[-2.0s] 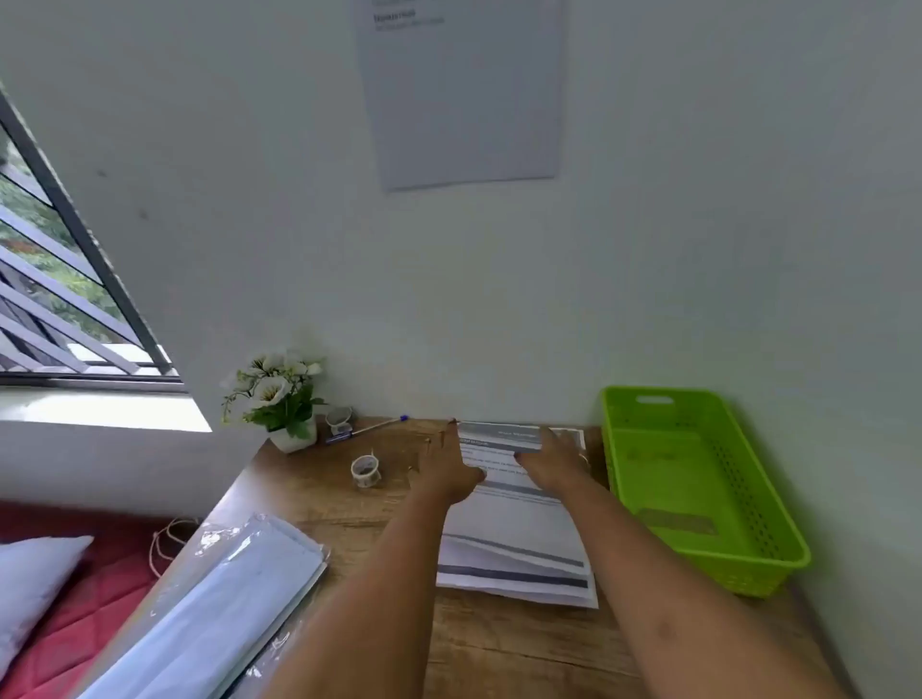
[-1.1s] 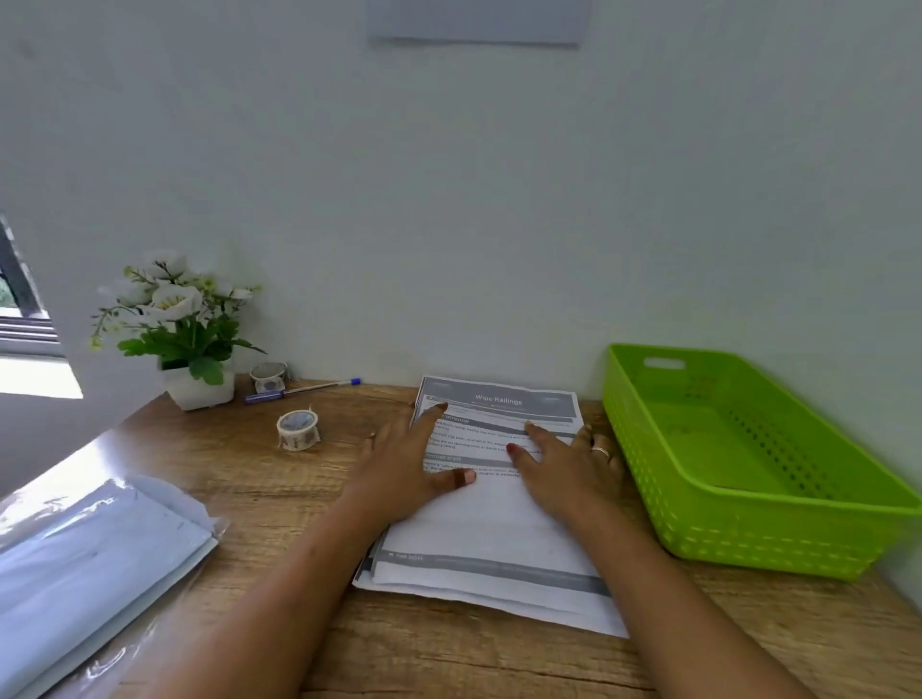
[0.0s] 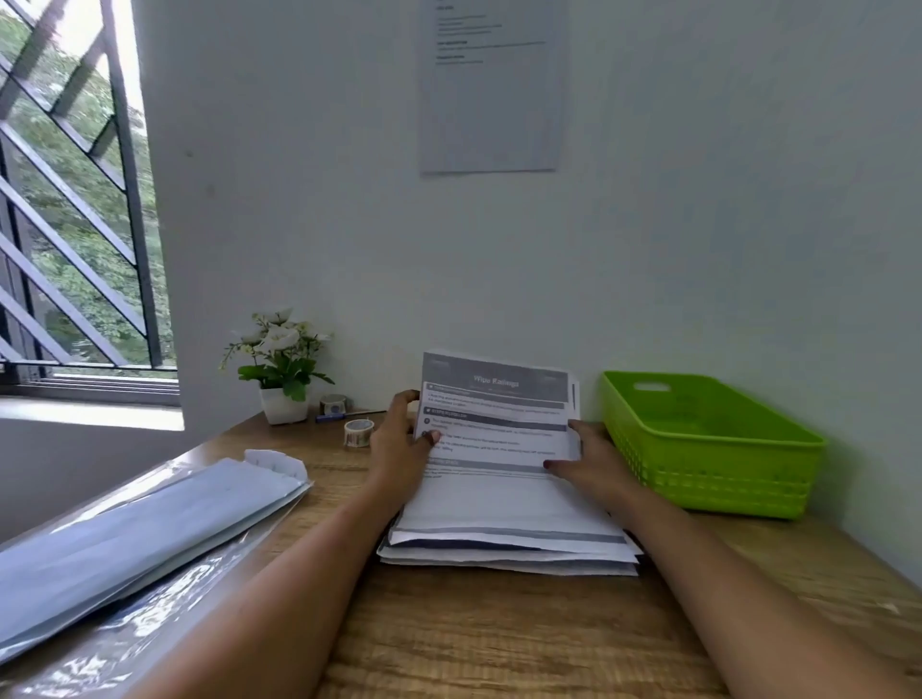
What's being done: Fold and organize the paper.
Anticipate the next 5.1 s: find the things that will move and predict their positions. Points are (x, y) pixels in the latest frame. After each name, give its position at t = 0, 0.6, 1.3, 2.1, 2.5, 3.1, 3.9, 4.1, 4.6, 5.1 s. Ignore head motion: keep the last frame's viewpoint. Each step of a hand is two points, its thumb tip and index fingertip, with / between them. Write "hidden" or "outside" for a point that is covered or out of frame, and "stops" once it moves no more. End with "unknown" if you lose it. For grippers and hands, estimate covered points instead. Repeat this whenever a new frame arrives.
printed paper sheet: (498, 458) (493, 441) (476, 411) (519, 478) (516, 497) (497, 503) (495, 455) (487, 457) (497, 432) (504, 413)
left hand: (434, 430)/(423, 397) (435, 415)/(434, 414) (406, 393)/(411, 390) (442, 395)/(446, 376) (459, 397)/(459, 394) (441, 402)/(441, 401) (411, 406)/(418, 394) (398, 401)/(408, 396) (427, 420)/(421, 383) (439, 429)/(435, 391)
right hand: (542, 465)/(567, 423) (506, 469)/(519, 434) (474, 467)/(484, 426) (568, 400)/(569, 381) (537, 415)/(537, 413) (561, 411)/(560, 415) (568, 407)/(567, 386) (571, 416)/(563, 405) (598, 394)/(569, 377) (567, 412)/(586, 371)

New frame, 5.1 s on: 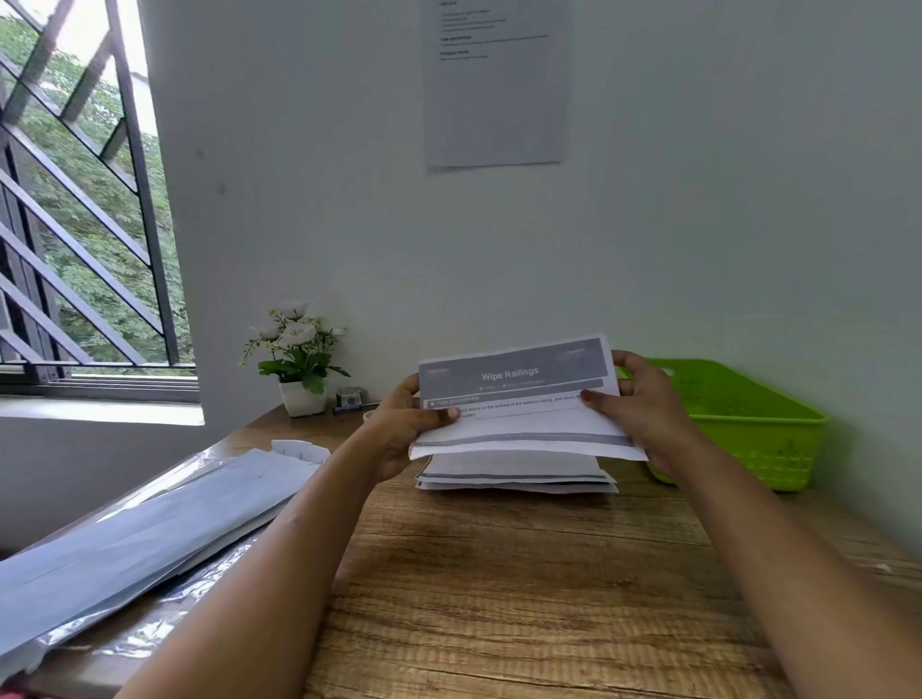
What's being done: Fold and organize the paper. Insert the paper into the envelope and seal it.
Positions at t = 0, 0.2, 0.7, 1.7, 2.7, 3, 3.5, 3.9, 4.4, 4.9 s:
printed paper sheet: (519, 399) (523, 392) (523, 415) (522, 418) (525, 390) (565, 363) (623, 534) (614, 507) stops
white envelope: (158, 530) (158, 530) (158, 530) (158, 530) (158, 530) (158, 530) (158, 530) (158, 530) (49, 582) (122, 541)
left hand: (458, 415)/(452, 380) (451, 414)/(455, 382) (439, 396)/(458, 397) (503, 395)/(501, 409) (471, 370)/(476, 371) (452, 374)/(453, 374) (532, 482)/(538, 466) (516, 471)/(521, 465) (299, 487)/(283, 467) (195, 527)/(133, 502)
right hand: (578, 397)/(595, 358) (584, 398)/(590, 365) (605, 411)/(586, 404) (539, 404)/(529, 408) (584, 391)/(563, 385) (623, 388)/(579, 341) (570, 474)/(567, 463) (553, 451)/(557, 448) (356, 487)/(352, 484) (232, 549)/(228, 511)

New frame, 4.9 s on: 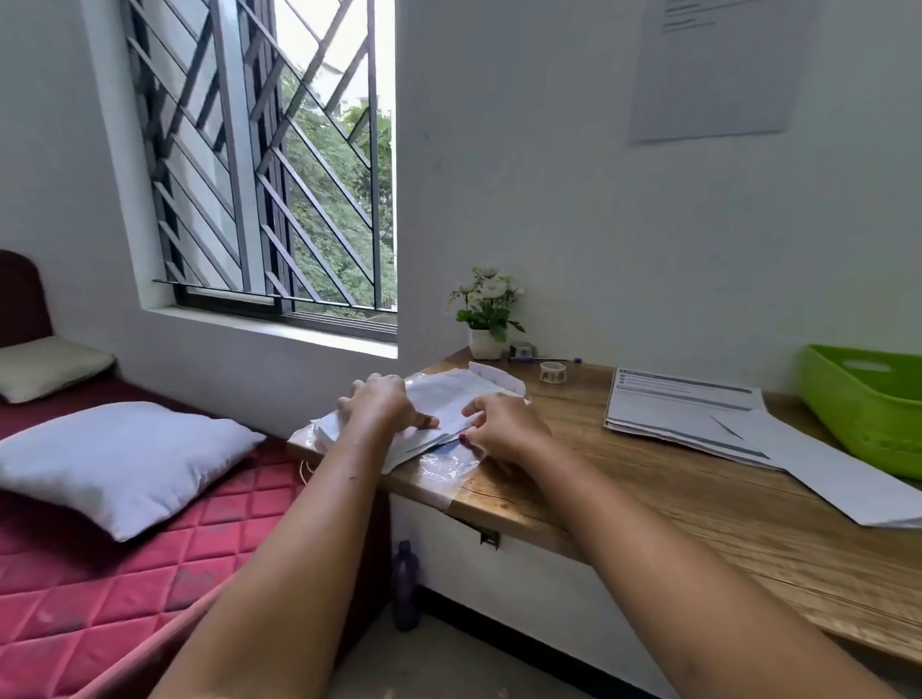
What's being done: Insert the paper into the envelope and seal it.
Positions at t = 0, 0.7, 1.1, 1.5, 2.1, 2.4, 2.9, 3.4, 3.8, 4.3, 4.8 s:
printed paper sheet: (818, 467) (818, 467) (818, 467) (818, 467) (818, 467) (818, 467) (818, 457) (821, 419) (848, 428) (829, 414) (789, 430)
white envelope: (432, 404) (464, 372) (559, 348) (692, 336) (719, 381) (703, 386) (688, 391) (683, 383) (675, 384) (684, 383) (711, 381)
left hand: (436, 418)/(394, 394) (435, 323)/(457, 318) (532, 303)/(554, 294) (748, 374)/(721, 334) (691, 383)/(706, 373) (670, 400)/(691, 397) (695, 425)/(695, 415) (696, 431)/(698, 409) (666, 415)/(682, 411) (662, 392)/(690, 378) (690, 388)/(711, 373)
right hand: (466, 436)/(459, 411) (540, 360)/(564, 323) (669, 343)/(659, 336) (762, 374)/(760, 361) (741, 406)/(734, 394) (761, 393)/(763, 413) (759, 455)/(796, 433) (787, 393)/(784, 399) (767, 420)/(742, 403) (757, 434)/(743, 434) (743, 389)/(749, 403)

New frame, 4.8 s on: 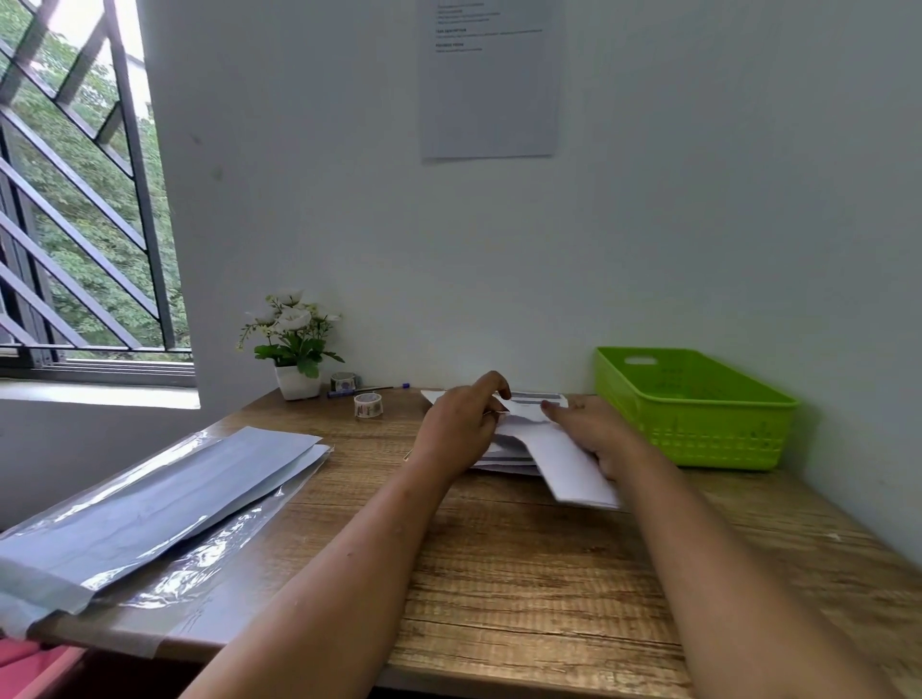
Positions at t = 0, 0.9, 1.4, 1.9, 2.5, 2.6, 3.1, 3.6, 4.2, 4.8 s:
printed paper sheet: (555, 455) (536, 425) (503, 422) hidden hidden hidden hidden hidden hidden hidden
white envelope: (493, 408) (500, 417) (491, 416) (497, 423) (504, 420) (509, 414) (518, 415) (517, 424) (500, 421) (498, 416)
left hand: (488, 412)/(505, 393) (493, 408)/(505, 396) (479, 406)/(486, 390) (488, 398)/(480, 385) (494, 394)/(487, 383) (490, 392)/(484, 381) (515, 403)/(514, 392) (503, 417)/(504, 402) (520, 482)/(513, 458) (502, 440)/(495, 432)
right hand: (535, 404)/(544, 417) (541, 410)/(558, 407) (491, 438)/(504, 414) (510, 407)/(498, 404) (523, 402)/(511, 399) (536, 392)/(528, 381) (549, 408)/(550, 399) (547, 437)/(541, 423) (552, 477)/(542, 461) (521, 422)/(520, 412)

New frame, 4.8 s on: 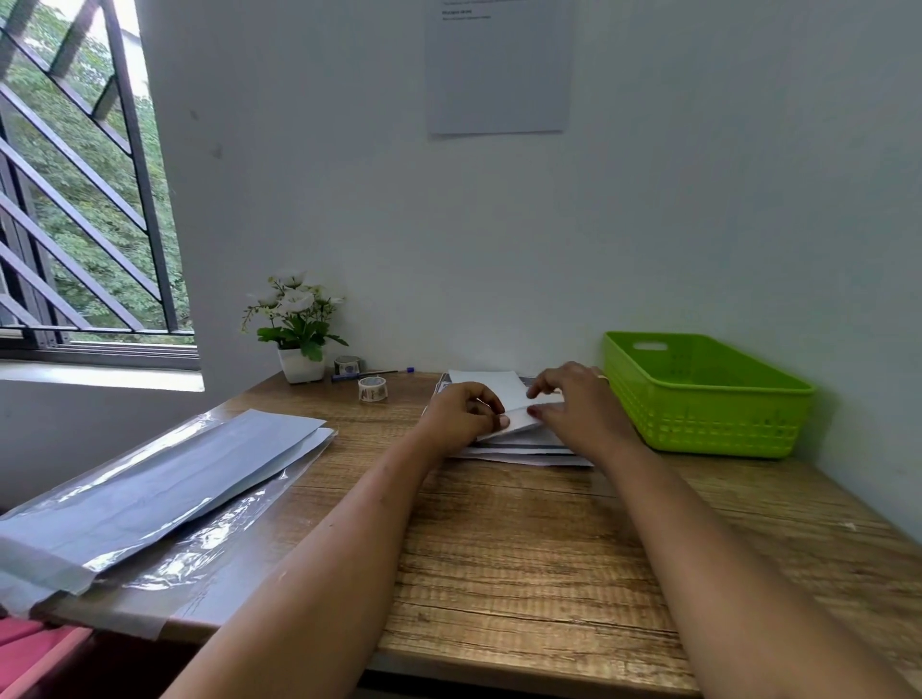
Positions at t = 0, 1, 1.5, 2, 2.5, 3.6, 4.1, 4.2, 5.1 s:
white envelope: (504, 401) (513, 390) (519, 384) (491, 347) (487, 380) (490, 415) stops
roll of stickers: (372, 388) (372, 388) (372, 388) (372, 388) (372, 388) (372, 388) (381, 379) (381, 379) (505, 371)
left hand: (508, 425)/(502, 417) (495, 381)/(507, 373) (496, 384)/(509, 374) (467, 343)/(471, 344) (393, 352)/(410, 363) (358, 388)/(347, 377) (388, 394)/(372, 377) (386, 396)/(370, 378) (509, 372)/(507, 368)
right hand: (528, 407)/(527, 397) (529, 383)/(524, 381) (553, 379)/(540, 373) (541, 368)/(554, 356) (594, 350)/(619, 349) (557, 414)/(571, 403) (548, 413)/(541, 384) (544, 414)/(534, 385) (529, 378)/(528, 371)

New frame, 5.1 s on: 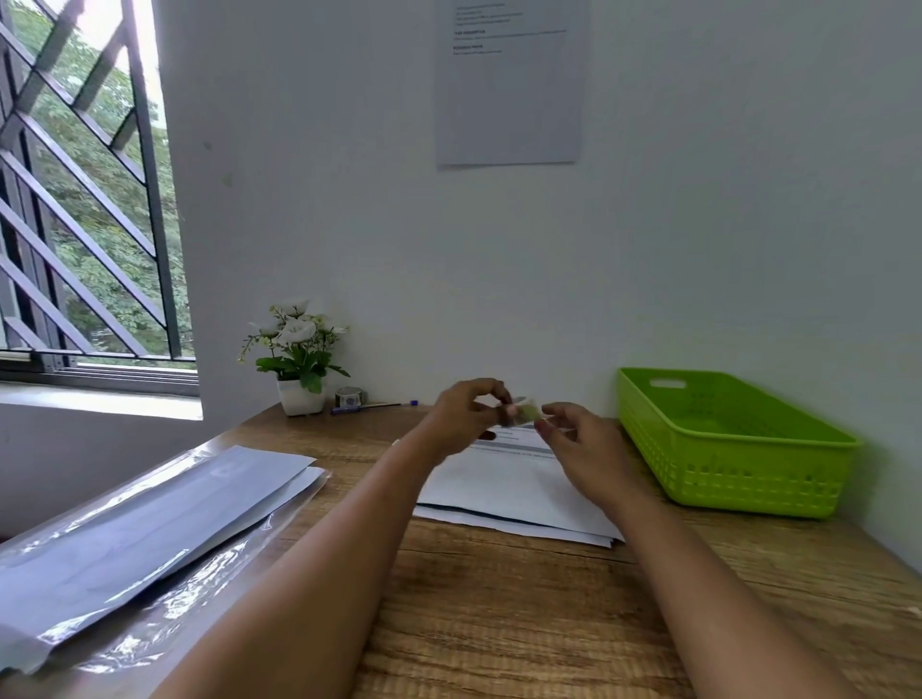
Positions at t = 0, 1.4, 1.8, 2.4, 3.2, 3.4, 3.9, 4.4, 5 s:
roll of stickers: (511, 414) (376, 425) (370, 431) stops
small green sticker: (529, 412) (566, 431) (584, 461) (572, 474) (567, 478) (567, 477) (563, 478) (566, 484) (575, 480)
left hand: (516, 412)/(514, 409) (377, 425)/(373, 417) (516, 435)/(524, 421) (556, 477)/(563, 464) (569, 475)/(565, 464) (568, 475)/(565, 463) (560, 476)/(557, 474) (541, 479)/(554, 465) (555, 474)/(558, 478)
right hand: (538, 420)/(537, 411) (573, 424)/(579, 426) (586, 457)/(594, 459) (586, 459)/(586, 460) (590, 465)/(586, 455) (593, 466)/(576, 460) (595, 467)/(585, 457) (608, 469)/(600, 460) (630, 483)/(588, 484)

